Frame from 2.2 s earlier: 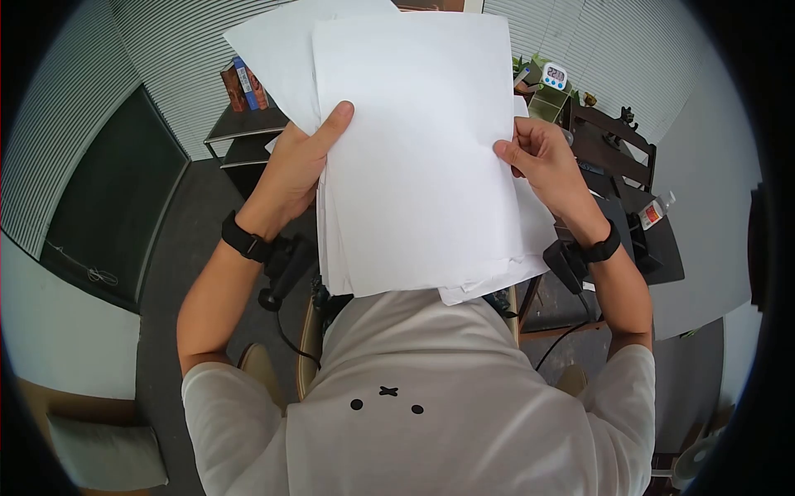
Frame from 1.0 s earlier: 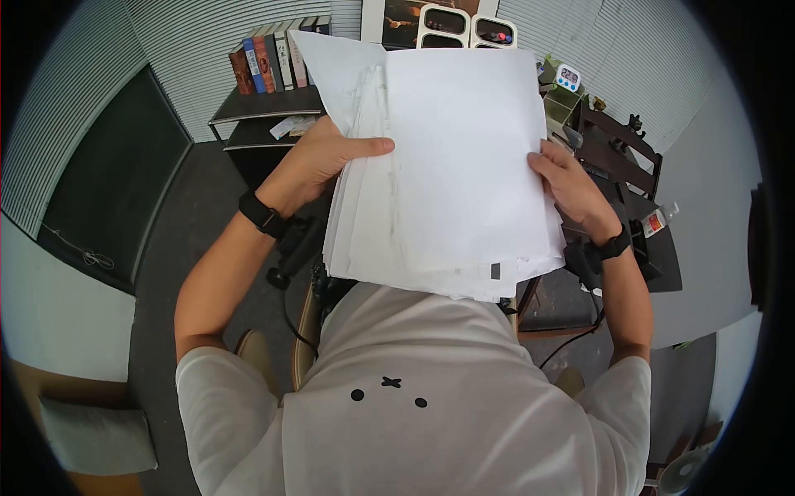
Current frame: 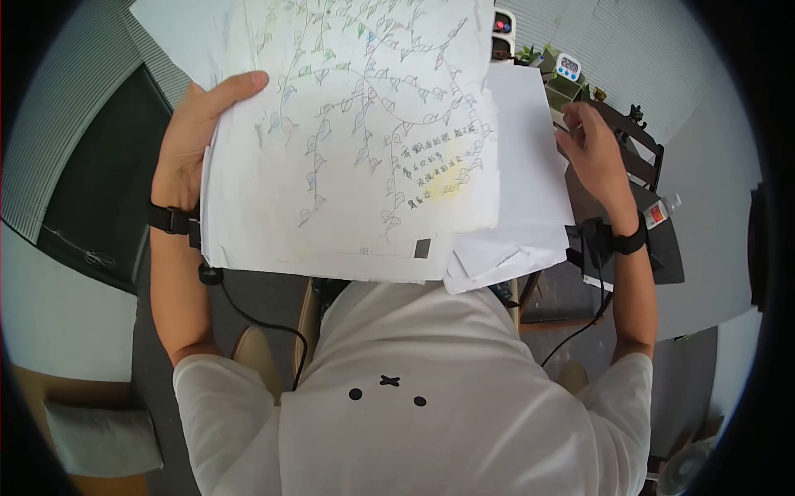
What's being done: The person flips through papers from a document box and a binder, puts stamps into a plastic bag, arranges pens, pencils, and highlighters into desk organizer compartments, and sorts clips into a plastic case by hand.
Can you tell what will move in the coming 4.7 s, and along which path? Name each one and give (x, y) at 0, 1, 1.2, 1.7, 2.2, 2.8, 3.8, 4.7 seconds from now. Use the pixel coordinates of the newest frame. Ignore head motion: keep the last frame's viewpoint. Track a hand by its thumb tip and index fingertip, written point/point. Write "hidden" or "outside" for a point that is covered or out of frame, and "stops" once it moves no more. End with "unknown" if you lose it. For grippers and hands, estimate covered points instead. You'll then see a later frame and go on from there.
thick stack of papers: (342, 130) (357, 163) (356, 162) (352, 166) (361, 163) (359, 168) (369, 127) (409, 113)
sheet with colored vine drawing: (363, 118) (364, 153) (362, 153) (355, 159) (367, 157) (367, 164) (416, 118) (556, 186)
printed sheet with table and photos: hidden hidden hidden hidden hidden hidden (309, 128) (416, 114)
left hand: (263, 73)/(262, 57) (261, 82)/(273, 64) (257, 81)/(273, 65) (255, 80)/(271, 73) (287, 82)/(297, 74) (280, 84)/(291, 86) (303, 73)/(294, 59) (336, 57)/(327, 42)
right hand: (560, 128)/(565, 118) (488, 121)/(501, 136) (487, 121)/(500, 136) (482, 130)/(498, 143) (480, 134)/(495, 147) (480, 137)/(493, 152) (506, 139)/(501, 148) (496, 120)/(500, 131)

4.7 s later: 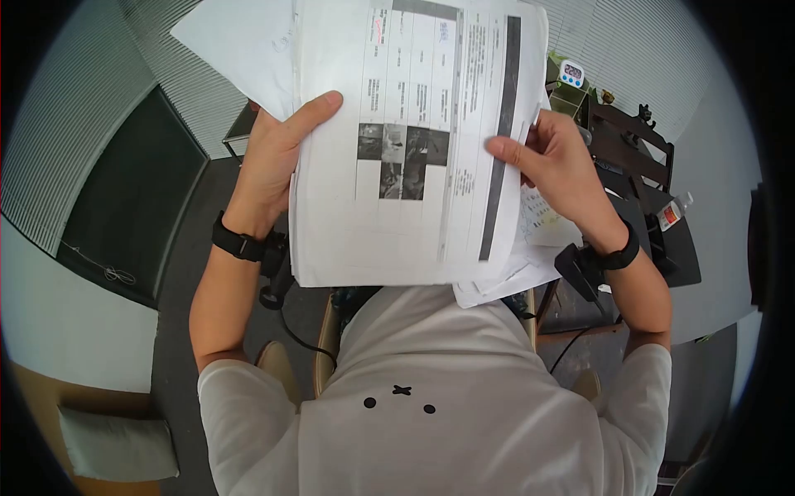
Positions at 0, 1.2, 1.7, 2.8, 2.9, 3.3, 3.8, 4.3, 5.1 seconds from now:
thick stack of papers: (410, 143) (377, 90) (359, 108) (344, 120) (345, 120) (352, 118) (352, 121) (344, 121) (356, 123)
printed sheet with table and photos: (416, 143) (405, 84) (386, 99) (362, 111) (364, 110) (365, 108) (366, 112) (359, 112) (382, 117)
left hand: (338, 94)/(331, 75) (373, 188)/(369, 146) (391, 227)/(390, 185) (412, 232)/(411, 197) (412, 232)/(410, 197) (413, 230)/(411, 196) (413, 234)/(412, 199) (411, 231)/(409, 196) (396, 230)/(391, 195)
right hand: (492, 143)/(498, 152) (547, 80)/(520, 50) (572, 84)/(548, 56) (560, 69)/(560, 47) (561, 69)/(558, 46) (558, 68)/(550, 45) (559, 67)/(556, 45) (559, 65)/(552, 44) (560, 57)/(549, 34)

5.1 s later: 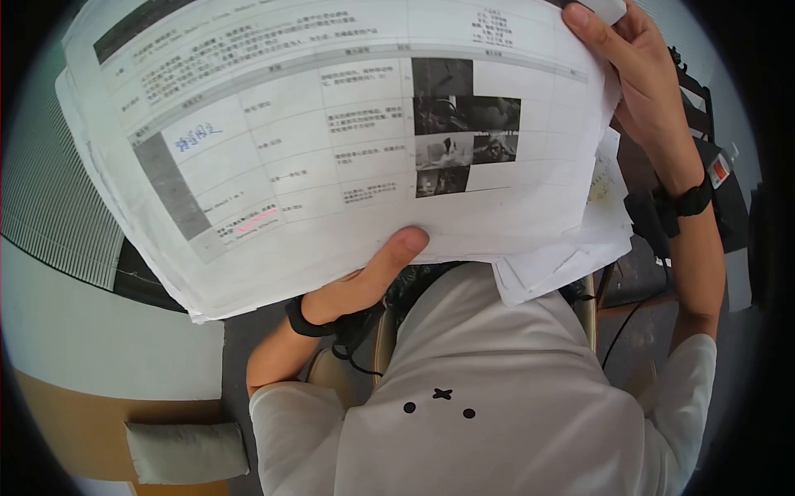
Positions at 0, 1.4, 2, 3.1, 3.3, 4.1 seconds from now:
thick stack of papers: (348, 136) (370, 139) (337, 141) (409, 113) (371, 96) (332, 134)
printed sheet with table and photos: (354, 136) (394, 79) (548, 119) (600, 205) (600, 205) (544, 155)
left hand: (419, 241)/(411, 201) (383, 203)/(378, 169) (272, 168)/(283, 149) (387, 167)/(387, 139) (330, 147)/(332, 121) (274, 155)/(284, 138)
right hand: (562, 5)/outside (563, 21)/(552, 19) (639, 151)/(623, 109) (560, 56)/(544, 45) (552, 63)/(543, 43) (574, 143)/(582, 114)

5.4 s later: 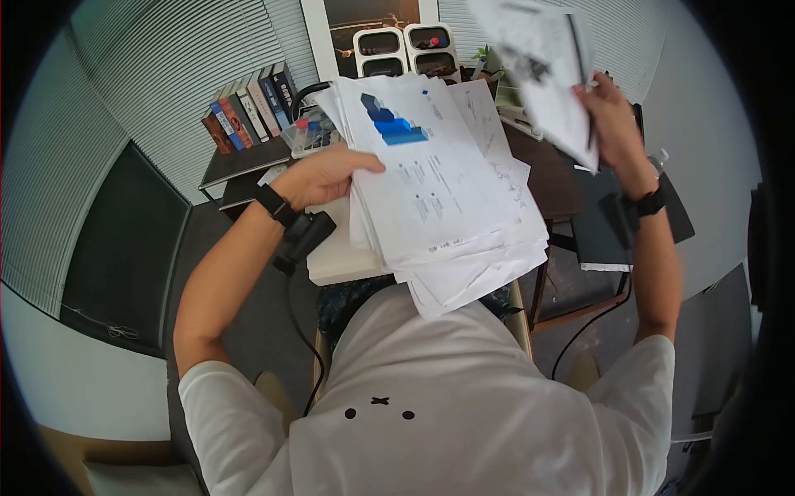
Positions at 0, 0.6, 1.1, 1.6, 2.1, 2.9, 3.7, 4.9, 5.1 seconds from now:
thick stack of papers: (416, 167) (358, 158) (426, 179) (442, 187) (440, 192) (451, 193) (380, 99) (378, 123) (381, 125)
printed sheet with table and photos: (540, 72) (460, 170) (452, 178) (455, 177) (457, 174) (453, 179) (367, 83) (377, 142) (378, 144)
loose pile of white papers: (478, 248) (478, 248) (478, 248) (456, 255) (455, 262) hidden hidden hidden hidden
left hand: (381, 161)/(387, 152) (328, 158)/(336, 140) (373, 135)/(379, 138) (362, 149)/(351, 141) (330, 179)/(332, 192) (376, 133)/(387, 141) (293, 80)/(302, 72) (287, 152)/(276, 125) (296, 144)/(288, 120)
right hand: (571, 86)/(574, 74) (499, 162)/(497, 117) (505, 153)/(513, 127) (491, 160)/(488, 144) (493, 159)/(491, 150) (481, 152)/(479, 144) (522, 71)/(470, 71) (472, 120)/(481, 88) (467, 126)/(473, 93)

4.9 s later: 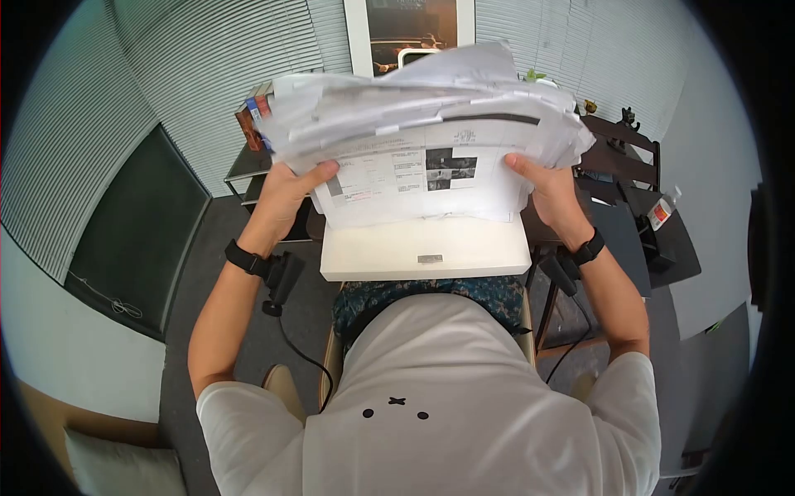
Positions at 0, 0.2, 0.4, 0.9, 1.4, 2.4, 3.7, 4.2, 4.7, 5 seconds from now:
thick stack of papers: (422, 149) (426, 152) (429, 110) (424, 135) (423, 148) (627, 163) (568, 210) (562, 205) (551, 198) (551, 198)
printed sheet with table and photos: (422, 167) (423, 171) (426, 132) (424, 160) (427, 167) (631, 161) (569, 207) (565, 202) (554, 198) (554, 198)
cream document box: (425, 229) (425, 229) (425, 229) (425, 229) (425, 229) (474, 206) (471, 208) (442, 215) (393, 224) (386, 225)
left hand: (337, 165)/(325, 136) (347, 159)/(338, 134) (347, 129)/(332, 101) (338, 140)/(317, 109) (343, 133)/(309, 97) (380, 271)/(402, 207) (341, 223)/(362, 189) (346, 233)/(369, 200) (350, 228)/(367, 211) (355, 217)/(360, 211)
right hand: (507, 156)/(516, 126) (502, 161)/(509, 130) (516, 135)/(525, 108) (504, 148)/(505, 122) (500, 142)/(501, 118) (662, 194)/(661, 189) (595, 237)/(591, 230) (613, 235)/(595, 252) (549, 261)/(548, 249) (469, 278)/(443, 242)

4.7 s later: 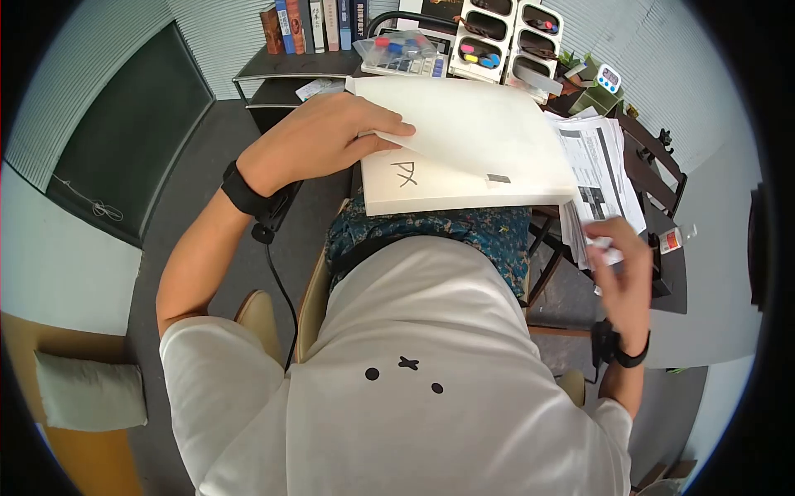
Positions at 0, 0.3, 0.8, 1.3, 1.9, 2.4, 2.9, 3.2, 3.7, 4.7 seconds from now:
thick stack of papers: (596, 186) (596, 186) (596, 186) (596, 186) (596, 186) (596, 186) (596, 186) (596, 186) (596, 186) (633, 173)
printed sheet with table and photos: (594, 186) (594, 186) (594, 186) (594, 186) (594, 186) (594, 186) (594, 186) (594, 186) (594, 186) (632, 173)
cream document box: (462, 146) (454, 145) (450, 146) (440, 157) (452, 161) (441, 160) (437, 170) (451, 165) (484, 170) (509, 169)
left hand: (384, 141)/(409, 127) (395, 130)/(400, 125) (364, 10)/(337, 42) outside/(290, 35) (223, 50)/(233, 49) (213, 83)/(214, 73) (205, 86)/(212, 85) (255, 79)/(256, 83) (379, 258)/(453, 180) (461, 228)/(492, 170)
right hand: (593, 245)/(594, 233) (508, 236)/(494, 187) (502, 216)/(486, 173) (532, 202)/(508, 168) (548, 190)/(520, 169) (547, 204)/(519, 168) (603, 210)/(621, 190) (618, 198)/(632, 184) (608, 201)/(631, 183) (649, 186)/(651, 173)

